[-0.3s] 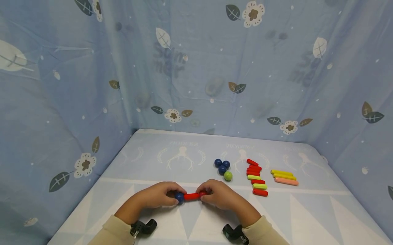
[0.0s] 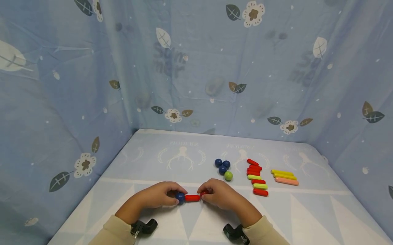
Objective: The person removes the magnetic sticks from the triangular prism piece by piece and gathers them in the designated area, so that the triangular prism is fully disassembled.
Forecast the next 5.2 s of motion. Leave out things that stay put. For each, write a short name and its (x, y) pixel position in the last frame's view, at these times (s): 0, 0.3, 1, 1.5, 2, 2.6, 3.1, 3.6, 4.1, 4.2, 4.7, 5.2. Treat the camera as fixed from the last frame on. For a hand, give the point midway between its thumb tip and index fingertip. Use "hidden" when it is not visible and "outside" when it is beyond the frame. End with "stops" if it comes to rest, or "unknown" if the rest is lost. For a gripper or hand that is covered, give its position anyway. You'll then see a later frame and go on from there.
red magnetic ball: (204, 195) (210, 185) (220, 172) (220, 175) (219, 178) stops
right hand: (198, 196) (204, 186) (217, 173) (217, 176) (216, 177) (212, 177) (195, 194) (193, 206) (191, 201) (191, 201) stops

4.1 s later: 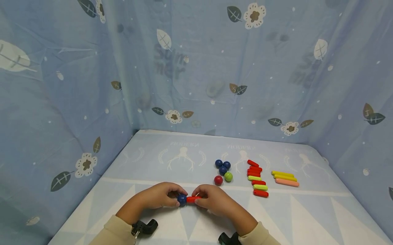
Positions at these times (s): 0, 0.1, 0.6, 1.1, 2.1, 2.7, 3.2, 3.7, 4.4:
short red magnetic stick: (193, 199) (193, 199) (193, 201) (194, 203) (218, 173) (249, 154) (254, 158) (253, 161) (252, 162)
right hand: (192, 202) (191, 202) (192, 203) (193, 205) (215, 174) (248, 153) (255, 159) (254, 161) (251, 161)

